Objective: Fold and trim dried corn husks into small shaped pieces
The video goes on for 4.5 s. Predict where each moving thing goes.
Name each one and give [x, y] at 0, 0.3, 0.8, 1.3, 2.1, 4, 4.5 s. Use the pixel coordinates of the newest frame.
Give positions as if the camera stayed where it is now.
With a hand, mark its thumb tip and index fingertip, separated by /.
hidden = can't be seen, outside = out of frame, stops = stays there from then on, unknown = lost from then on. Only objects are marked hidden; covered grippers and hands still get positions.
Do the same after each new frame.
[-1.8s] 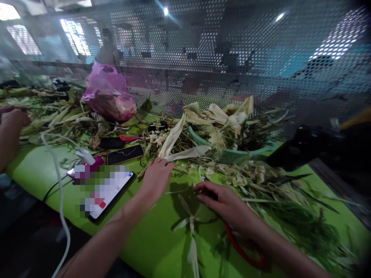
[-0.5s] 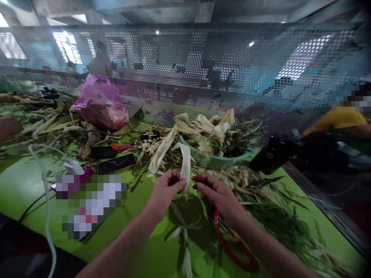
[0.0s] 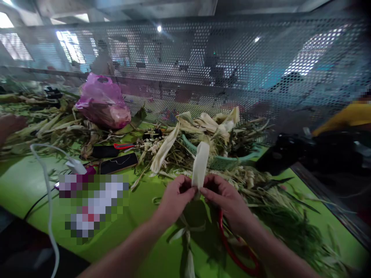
pale corn husk strip: [200, 164] [200, 165] [199, 177] [199, 169] [196, 170] [173, 169] [176, 170]
left hand: [197, 188]/[195, 188] [193, 194]/[198, 192] [194, 190]/[191, 188] [208, 205]/[198, 192] [196, 190]/[192, 188] [181, 177]/[180, 177] [189, 183]/[186, 183]
right hand: [201, 186]/[203, 184] [199, 190]/[205, 186] [206, 187]/[207, 189] [203, 192]/[205, 191] [202, 188]/[204, 188] [226, 191]/[229, 190] [189, 196]/[188, 197]

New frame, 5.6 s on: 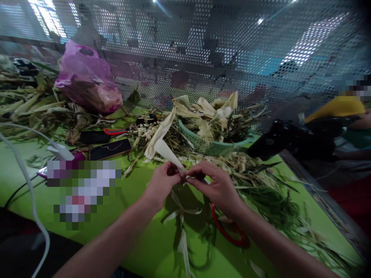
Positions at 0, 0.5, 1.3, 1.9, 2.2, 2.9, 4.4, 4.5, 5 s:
pale corn husk strip: [169, 154] [170, 154] [175, 152] [177, 155] [178, 150] [172, 155] [179, 157] [180, 158] [182, 154]
left hand: [189, 174]/[185, 169] [190, 174]/[183, 171] [194, 178]/[192, 170] [189, 178]/[186, 171] [193, 177]/[190, 172] [191, 176]/[190, 173] [187, 174]/[187, 178] stops
right hand: [190, 178]/[188, 176] [190, 177]/[190, 179] [192, 174]/[193, 173] [194, 175]/[189, 175] [194, 173]/[193, 175] [194, 174]/[192, 174] [193, 175]/[191, 174] [193, 175]/[192, 175] [194, 173]/[194, 172]

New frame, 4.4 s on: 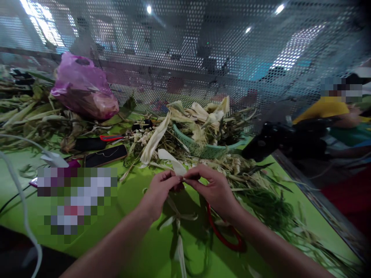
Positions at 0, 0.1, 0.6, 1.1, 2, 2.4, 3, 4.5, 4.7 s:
pale corn husk strip: [173, 161] [174, 162] [176, 158] [175, 160] [180, 174] [180, 161] [185, 161] [187, 168] [185, 175]
left hand: [182, 178]/[181, 182] [182, 179]/[182, 181] [185, 178]/[184, 183] [183, 179]/[182, 180] [190, 179]/[187, 178] [183, 175]/[183, 181] stops
right hand: [187, 179]/[185, 178] [187, 179]/[186, 179] [188, 177]/[188, 176] [188, 178]/[188, 180] [189, 178]/[189, 178] [188, 178]/[187, 179] [187, 178]/[188, 177] [193, 172]/[193, 169] [189, 176]/[190, 176]

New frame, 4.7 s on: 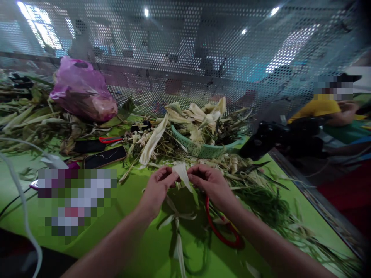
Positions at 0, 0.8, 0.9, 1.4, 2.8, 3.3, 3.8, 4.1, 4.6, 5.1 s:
pale corn husk strip: [183, 175] [174, 182] [177, 183] [171, 175] [177, 181] [167, 165] [160, 168] [164, 172] [191, 193] [196, 174]
left hand: [179, 173]/[179, 175] [183, 179]/[179, 176] [183, 179]/[180, 176] [183, 175]/[179, 175] [185, 181]/[180, 176] [178, 174]/[177, 176] [176, 173]/[174, 174] [180, 179]/[176, 178] [180, 193]/[177, 195] [184, 181]/[183, 182]
right hand: [187, 175]/[188, 176] [188, 176]/[187, 179] [188, 177]/[187, 179] [186, 175]/[186, 177] [188, 178]/[187, 181] [199, 167]/[199, 170] [239, 174]/[232, 167] [192, 179]/[189, 173] [179, 187]/[179, 187] [179, 175]/[183, 178]

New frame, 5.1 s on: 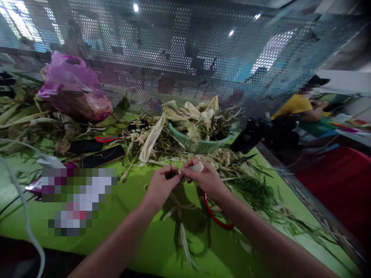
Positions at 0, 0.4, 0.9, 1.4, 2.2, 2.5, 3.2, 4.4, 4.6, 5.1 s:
pale corn husk strip: [197, 168] [189, 163] [184, 156] [181, 154] [178, 156] [181, 158] [186, 171] stops
red and yellow scissors: [216, 214] [216, 214] [219, 189] [223, 195] [198, 191] [197, 189] [202, 179] [216, 186] stops
small rolled husk piece: hidden hidden hidden hidden hidden hidden [168, 163] [174, 164] [177, 165] [192, 159]
left hand: [185, 174]/[184, 176] [179, 170]/[176, 172] [175, 166]/[173, 168] [173, 163]/[170, 165] [175, 163]/[171, 167] [173, 162]/[171, 166] [171, 162]/[169, 164] [174, 165]/[173, 165] [178, 168]/[176, 166] [177, 213]/[177, 207]
right hand: [181, 169]/[184, 171] [213, 163]/[212, 161] [227, 195]/[219, 178] [221, 203]/[210, 182] [190, 195]/[189, 184] [190, 193]/[189, 186] [201, 168]/[195, 162] [177, 167]/[177, 168] [181, 164]/[181, 165] [194, 160]/[196, 161]

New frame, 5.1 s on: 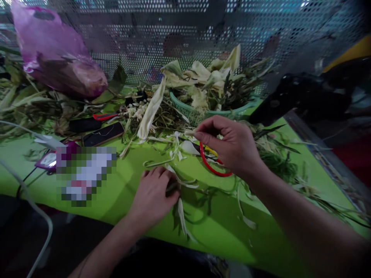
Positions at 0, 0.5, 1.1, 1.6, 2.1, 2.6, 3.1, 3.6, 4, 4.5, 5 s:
tied corn husk figure: [180, 189] [183, 147] [188, 141] [185, 143] [185, 139] [183, 136] [182, 135] [182, 134] [186, 137] [186, 136] [180, 135]
small rolled husk piece: [191, 133] [194, 138] [192, 136] [192, 141] [191, 139] hidden hidden hidden hidden hidden hidden
left hand: [176, 189]/[176, 183] [186, 153]/[187, 146] [195, 146]/[192, 138] [193, 145]/[187, 142] [190, 142]/[188, 139] [183, 139]/[183, 139] [182, 138]/[183, 138] [183, 139]/[183, 141] [188, 140]/[190, 140] [187, 139]/[185, 138] [182, 138]/[180, 138]
right hand: [194, 133]/[196, 135] [199, 135]/[200, 137] [198, 133]/[200, 136] [193, 138]/[196, 141] [193, 141]/[199, 145] [191, 137]/[194, 139] [188, 139]/[191, 145] [188, 139]/[189, 139] [192, 133]/[191, 137] [191, 135]/[188, 138] [187, 136]/[186, 134]

